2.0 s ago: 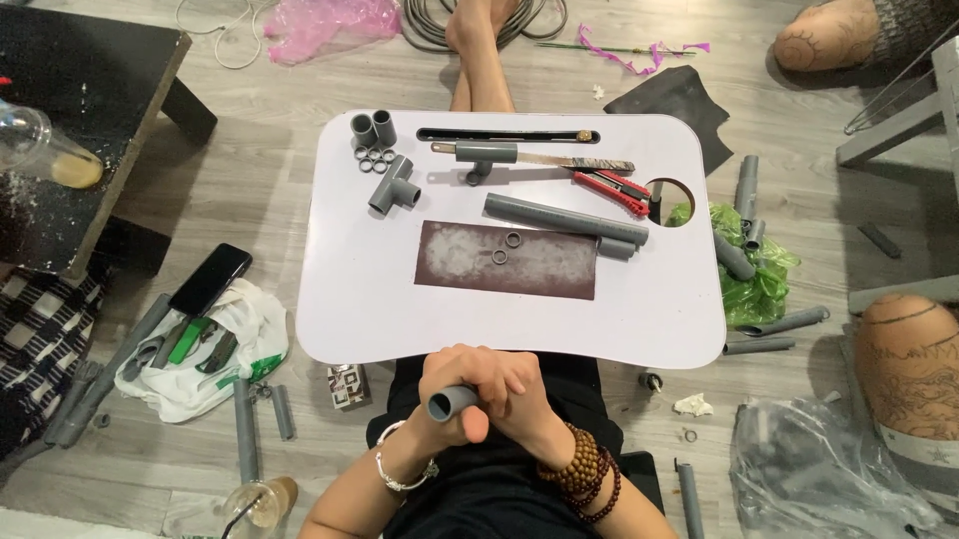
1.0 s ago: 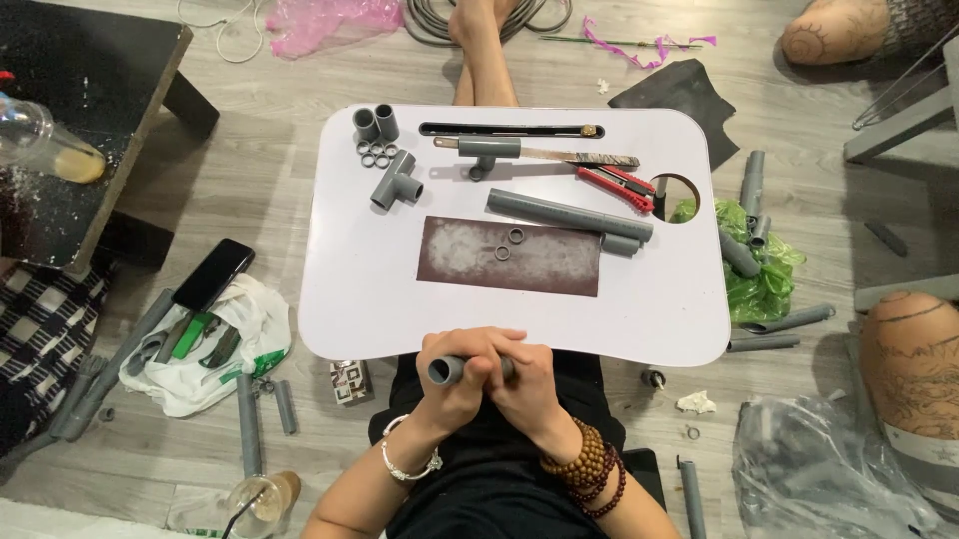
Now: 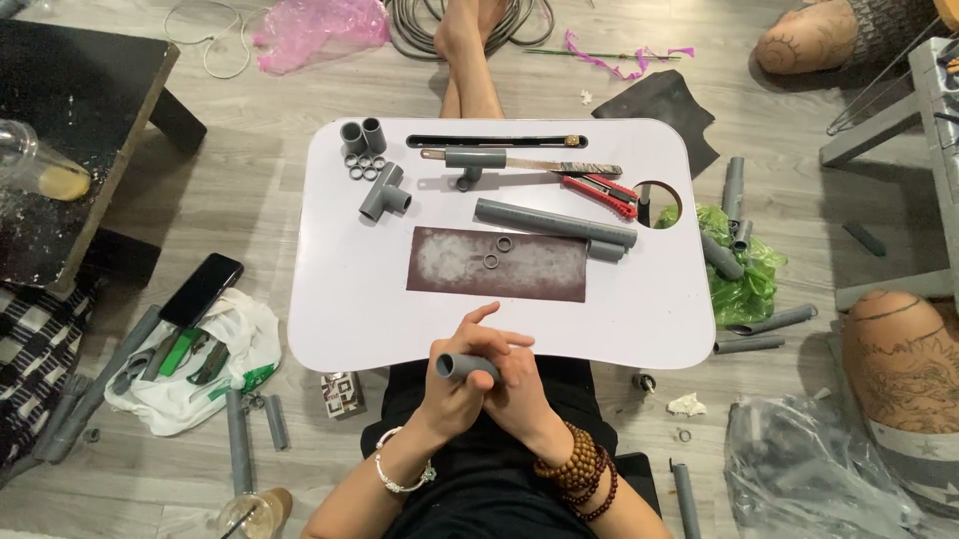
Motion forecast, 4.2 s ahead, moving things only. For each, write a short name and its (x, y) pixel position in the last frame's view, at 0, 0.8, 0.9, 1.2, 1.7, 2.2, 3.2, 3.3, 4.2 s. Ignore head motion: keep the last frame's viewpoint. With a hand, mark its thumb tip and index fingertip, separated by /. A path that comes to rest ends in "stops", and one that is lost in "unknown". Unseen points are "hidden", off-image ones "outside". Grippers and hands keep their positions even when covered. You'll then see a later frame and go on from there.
gray PVC pipe piece: (466, 367) (455, 361) (451, 355) (460, 354) (461, 360) (460, 350) (467, 346) (472, 344) (463, 343)
left hand: (488, 390)/(510, 358) (476, 347)/(495, 351) (470, 338)/(493, 348) (487, 347)/(493, 340) (477, 363)/(485, 364) (474, 365)/(472, 342) (480, 351)/(478, 345) (481, 359)/(484, 346) (445, 354)/(473, 341)
right hand: (456, 372)/(459, 358) (469, 360)/(478, 375) (467, 355)/(486, 380) (470, 361)/(495, 387) (464, 353)/(483, 374) (465, 372)/(474, 369) (470, 353)/(480, 369) (467, 353)/(483, 375) (471, 361)/(487, 381)

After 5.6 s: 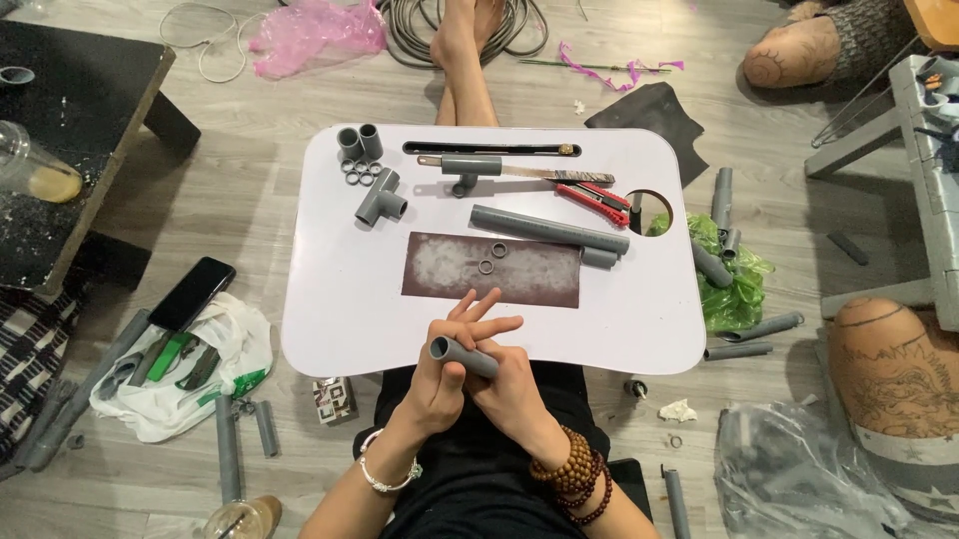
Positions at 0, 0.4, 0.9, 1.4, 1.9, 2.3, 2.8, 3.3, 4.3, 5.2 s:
gray PVC pipe piece: (465, 356) (449, 349) (452, 364) (456, 362) (447, 355) (445, 354) (454, 361) (460, 366) (453, 361) (460, 365)
gray PVC pipe piece: hidden (467, 376) (483, 365) (470, 385) (463, 379) (470, 381) (487, 362) (486, 364) (467, 380) (469, 380)
right hand: (455, 373)/(453, 361) (465, 386)/(452, 347) (470, 377)/(458, 366) (456, 376)/(450, 363) (464, 387)/(457, 378) (469, 385)/(455, 357) (468, 372)/(467, 357) (470, 365)/(475, 373) (455, 381)/(456, 374) (457, 372)/(474, 388)

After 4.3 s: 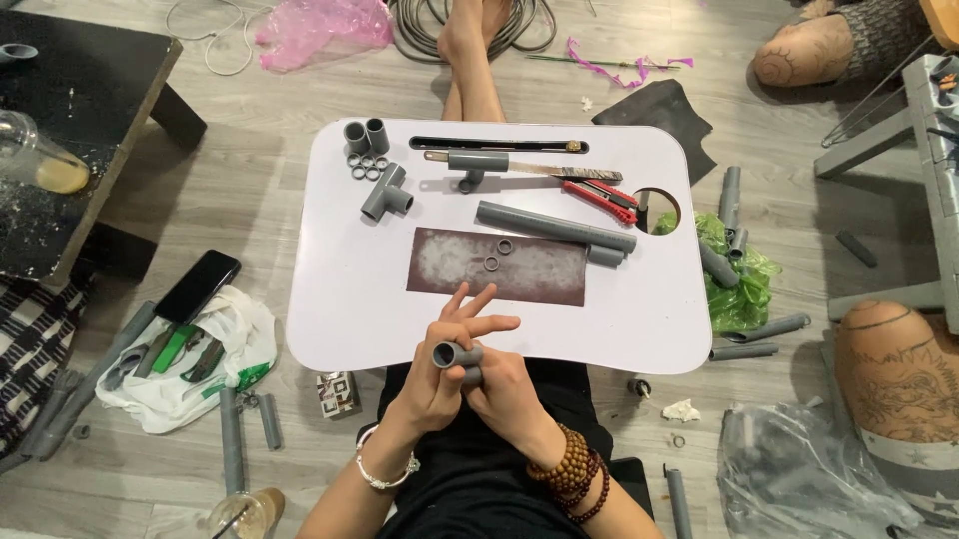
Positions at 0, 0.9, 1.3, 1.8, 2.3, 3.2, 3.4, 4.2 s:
right hand: (460, 376)/(461, 369) (462, 368)/(479, 384) (461, 370)/(476, 389) (468, 372)/(482, 392) (466, 371)/(476, 387) (463, 368)/(480, 385) (459, 366)/(475, 383) (465, 376)/(452, 341)

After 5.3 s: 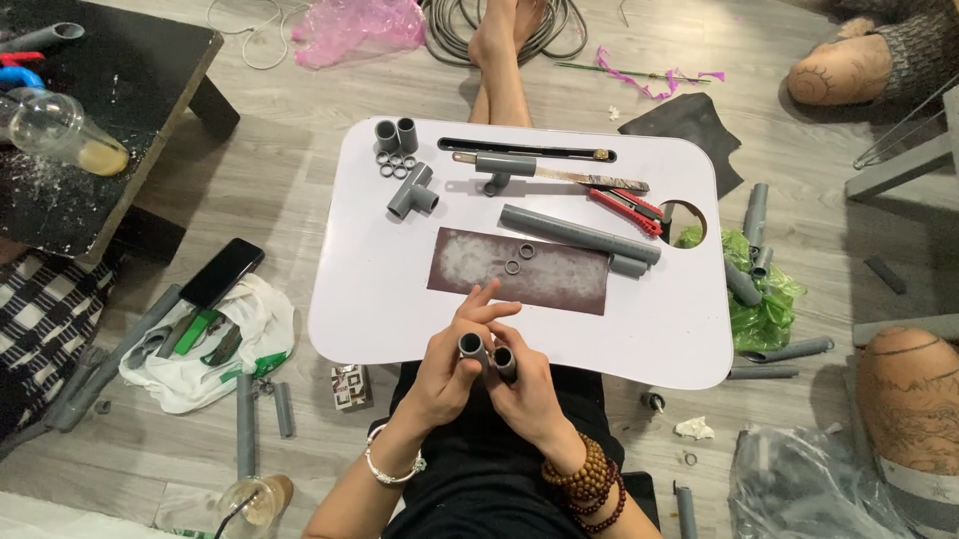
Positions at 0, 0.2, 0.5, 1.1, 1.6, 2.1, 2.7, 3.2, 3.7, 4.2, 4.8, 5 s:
gray PVC pipe piece: (475, 350) (476, 356) (470, 351) (479, 355) (485, 367) (485, 357) (478, 351) (484, 361) (478, 352) (475, 344) (418, 331) (410, 327)
gray PVC pipe piece: (506, 364) (496, 366) (481, 369) hidden hidden hidden (504, 366) (496, 371) (488, 376) (485, 377) (452, 383) (451, 377)
left hand: (477, 370)/(497, 354) (490, 373)/(500, 351) (473, 372)/(488, 350) (495, 366)/(496, 347) (481, 379)/(493, 355) (497, 374)/(508, 351) (491, 360)/(502, 340) (476, 363)/(502, 347) (478, 368)/(498, 348) (481, 359)/(492, 343) (387, 322)/(416, 310) (376, 321)/(406, 309)
right hand: (481, 372)/(480, 336) (471, 381)/(465, 343) (466, 383)/(463, 353) (475, 381)/(466, 348) (472, 384)/(472, 341) (472, 365)/(486, 382) (485, 374)/(480, 370) (480, 372)/(472, 355) (480, 383)/(459, 333) (483, 390)/(462, 349) (463, 417)/(479, 416) (468, 420)/(487, 422)

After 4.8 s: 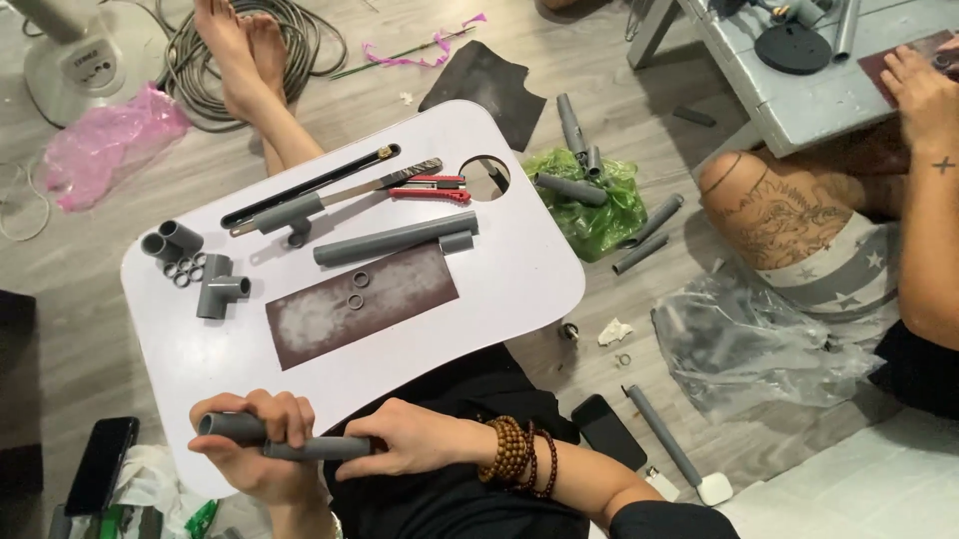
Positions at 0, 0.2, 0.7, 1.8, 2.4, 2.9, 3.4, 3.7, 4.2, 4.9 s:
gray PVC pipe piece: (244, 428) (236, 429) (219, 417) (262, 434) (263, 427) (284, 445) (285, 413) (299, 421) (245, 402) (318, 443)
gray PVC pipe piece: (324, 448) (317, 445) (324, 436) (334, 418) (347, 430) (359, 443) (346, 432) (372, 425) (368, 376) (397, 394)
left hand: (193, 445)/(236, 407) (181, 451)/(226, 412) (202, 392)/(237, 427) (265, 440)/(259, 405) (211, 444)/(246, 403) (241, 438)/(284, 424) (259, 439)/(282, 409) (246, 437)/(294, 412) (242, 405)/(257, 368) (360, 426)/(330, 396)
right hand: (348, 475)/(371, 460) (350, 477)/(381, 460) (359, 463)/(359, 442) (356, 427)/(344, 427) (346, 441)/(336, 431) (349, 460)/(338, 441) (353, 448)/(341, 431) (354, 436)/(353, 427) (382, 382)/(366, 372) (403, 412)/(399, 384)

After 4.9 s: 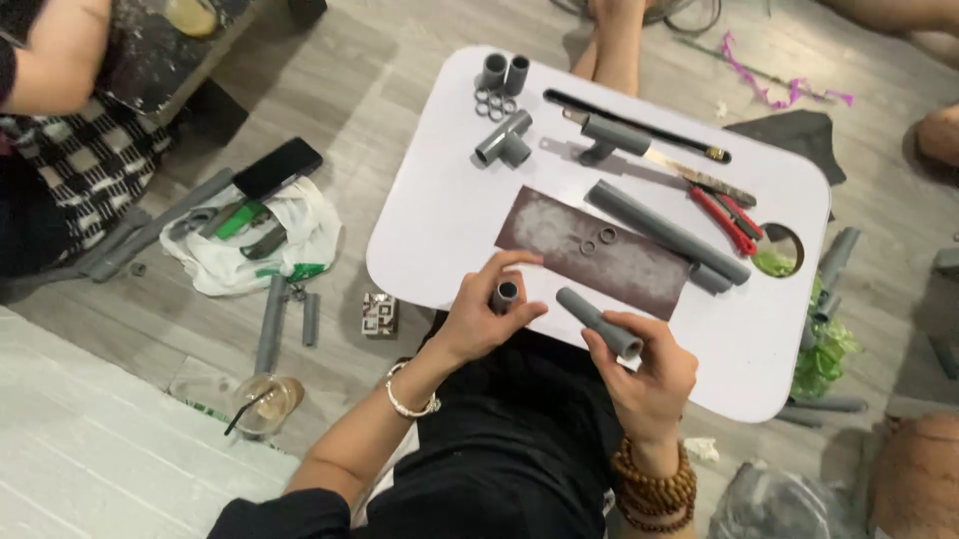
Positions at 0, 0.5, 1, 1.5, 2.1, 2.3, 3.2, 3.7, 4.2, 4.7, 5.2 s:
gray PVC pipe piece: (503, 296) (535, 308) (585, 334) (578, 340) (569, 323) (566, 314) (548, 329) (472, 324) (435, 332) (510, 331) (525, 353)
gray PVC pipe piece: (599, 322) (628, 337) (634, 362) (623, 355) (626, 338) (616, 345) (592, 356) (534, 332) (594, 348) (569, 356) (591, 353)
left hand: (546, 315)/(544, 273) (584, 322)/(593, 309) (593, 337)/(620, 335) (573, 346)/(601, 336) (596, 329)/(594, 328) (603, 327)/(596, 330) (579, 339)/(573, 348) (505, 326)/(503, 330) (449, 343)/(455, 334) (548, 346)/(551, 338) (563, 356)/(565, 351)
right hand: (588, 338)/(611, 318) (614, 339)/(613, 313) (604, 362)/(614, 335) (596, 368)/(606, 331) (592, 340)/(614, 312) (585, 346)/(604, 314) (564, 358)/(584, 326) (513, 336)/(533, 307) (572, 352)/(582, 317) (542, 352)/(559, 322) (566, 342)/(581, 319)

